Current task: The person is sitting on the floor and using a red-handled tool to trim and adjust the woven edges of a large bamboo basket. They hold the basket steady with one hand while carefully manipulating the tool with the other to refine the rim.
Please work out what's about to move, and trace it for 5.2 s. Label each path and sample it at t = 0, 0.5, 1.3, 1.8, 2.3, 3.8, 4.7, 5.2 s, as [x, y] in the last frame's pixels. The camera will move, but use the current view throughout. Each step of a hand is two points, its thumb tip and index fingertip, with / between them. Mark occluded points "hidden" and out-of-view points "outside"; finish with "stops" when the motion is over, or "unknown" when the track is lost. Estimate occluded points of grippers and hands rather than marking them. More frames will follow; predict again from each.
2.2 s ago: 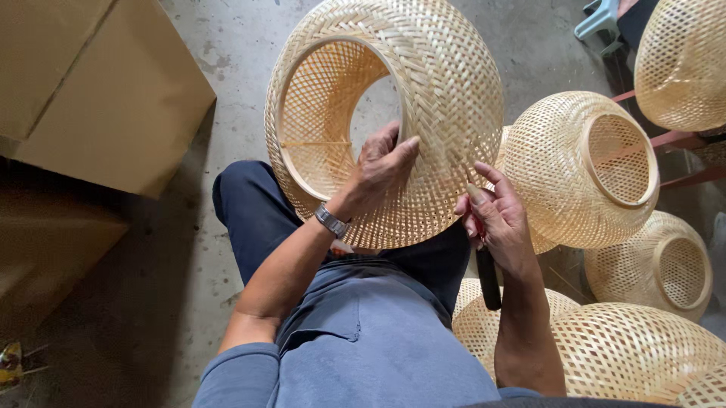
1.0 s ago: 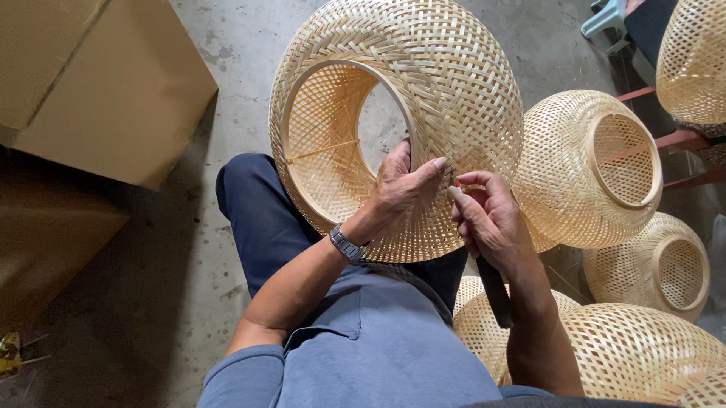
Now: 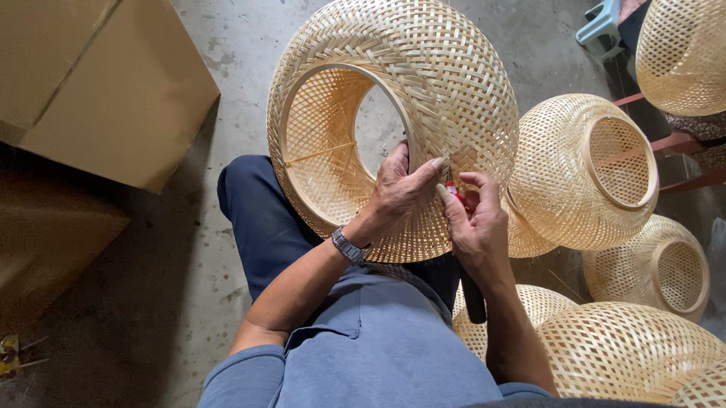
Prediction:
red and black trimming tool: [463, 240] [465, 242] [465, 235] [451, 236] [457, 239] [485, 221] [476, 248] [465, 243]
right hand: [444, 194]/[459, 177] [443, 196]/[452, 173] [441, 203]/[458, 174] [422, 211]/[425, 195] [437, 210]/[454, 174] [460, 183]/[459, 176] [450, 199]/[454, 189] [439, 197]/[451, 189]

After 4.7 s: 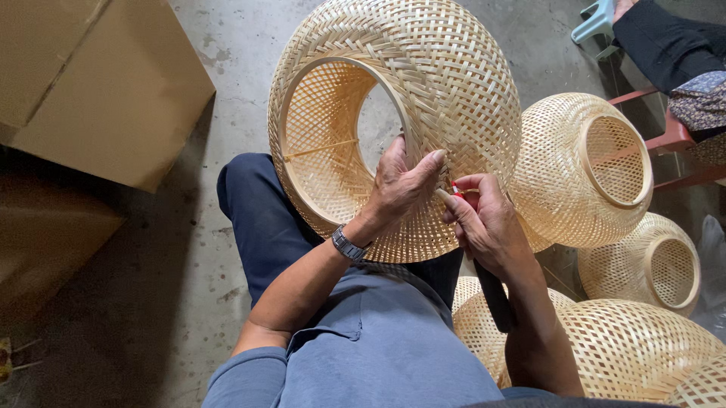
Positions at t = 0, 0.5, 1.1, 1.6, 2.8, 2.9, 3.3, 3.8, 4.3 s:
red and black trimming tool: [478, 247] [467, 242] [470, 245] [465, 245] [466, 235] [466, 236] [454, 234] stops
left hand: [438, 153]/[437, 138] [438, 153]/[436, 141] [434, 154]/[435, 141] [433, 153]/[434, 136] [432, 170]/[428, 140] stops
right hand: [452, 198]/[455, 188] [440, 196]/[452, 188] [448, 192]/[446, 188] [442, 194]/[446, 188] [438, 205]/[448, 172] [437, 203]/[448, 170] [437, 206]/[448, 171] [431, 205]/[449, 171] [430, 202]/[445, 173]

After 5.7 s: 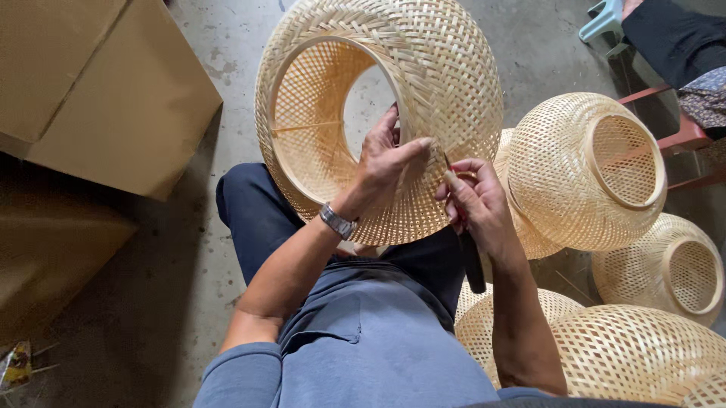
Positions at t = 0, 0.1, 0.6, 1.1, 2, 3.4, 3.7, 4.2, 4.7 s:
red and black trimming tool: [463, 224] [466, 230] [464, 240] [462, 241] [458, 239] [455, 237] [454, 235] [460, 238] [454, 228]
left hand: [429, 137]/[426, 102] [427, 143]/[423, 108] [429, 160]/[416, 115] [430, 162]/[420, 118] [425, 161]/[415, 120] [424, 159]/[419, 128] [423, 161]/[419, 133] [418, 157]/[415, 128] [422, 157]/[420, 136]
right hand: [455, 178]/[453, 169] [454, 186]/[454, 175] [448, 192]/[448, 182] [445, 191]/[447, 179] [439, 199]/[441, 180] [431, 195]/[430, 179] [431, 193]/[430, 176] [438, 195]/[446, 170] [425, 196]/[438, 167]

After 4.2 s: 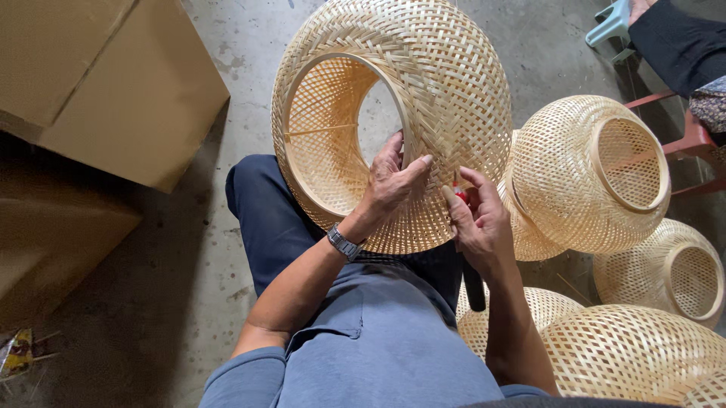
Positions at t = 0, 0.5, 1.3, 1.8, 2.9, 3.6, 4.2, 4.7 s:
red and black trimming tool: [467, 240] [462, 230] [474, 237] [476, 230] [456, 229] [457, 227] [453, 226] [458, 230]
left hand: [428, 157]/[425, 128] [432, 157]/[431, 135] [423, 121]/[428, 125] [414, 121]/[427, 124] [415, 130]/[426, 135] [419, 143]/[423, 143] [422, 145]/[426, 144] [413, 135]/[416, 139]
right hand: [447, 196]/[456, 171] [434, 196]/[448, 168] [461, 187]/[460, 163] [451, 184]/[456, 161] [435, 175]/[437, 167] [431, 178]/[438, 170] [426, 172]/[435, 167] [434, 181]/[441, 170]

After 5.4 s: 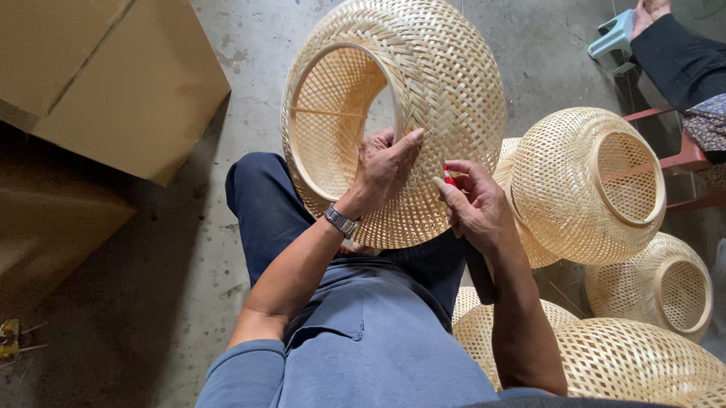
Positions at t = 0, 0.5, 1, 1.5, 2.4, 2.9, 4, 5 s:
red and black trimming tool: [467, 231] [461, 232] [457, 234] [448, 232] [446, 234] [455, 232] [453, 231] [476, 220]
left hand: [416, 132]/[418, 142] [419, 148]/[420, 161] [418, 147]/[421, 160] [419, 149]/[419, 163] [426, 152]/[424, 168] [423, 156]/[422, 170] [422, 156]/[424, 166] [422, 160]/[419, 157]
right hand: [441, 187]/[442, 167] [430, 184]/[437, 177] [430, 185]/[432, 182] [424, 185]/[429, 177] [424, 187]/[430, 179] [430, 187]/[433, 173] [430, 183]/[434, 170] [451, 185]/[458, 163]

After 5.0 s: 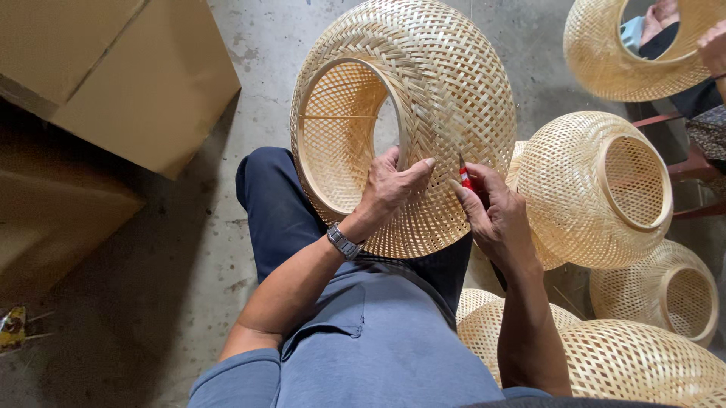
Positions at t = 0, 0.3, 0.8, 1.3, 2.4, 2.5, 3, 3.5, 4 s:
red and black trimming tool: [483, 222] [481, 224] [480, 223] [471, 219] [457, 217] [458, 217] [466, 216] [464, 205] [520, 199]
left hand: [430, 162]/[427, 159] [427, 162]/[426, 159] [427, 164]/[426, 159] [428, 164]/[427, 163] [428, 166]/[425, 160] [428, 167]/[425, 161] [424, 169]/[422, 165] [425, 167]/[421, 167] [406, 156]/[405, 136]
right hand: [458, 187]/[466, 166] [456, 189]/[463, 167] [452, 183]/[461, 164] [444, 183]/[453, 164] [431, 192]/[439, 165] [431, 192]/[439, 166] [439, 181]/[438, 171] [435, 177]/[447, 170] [492, 152]/[524, 131]

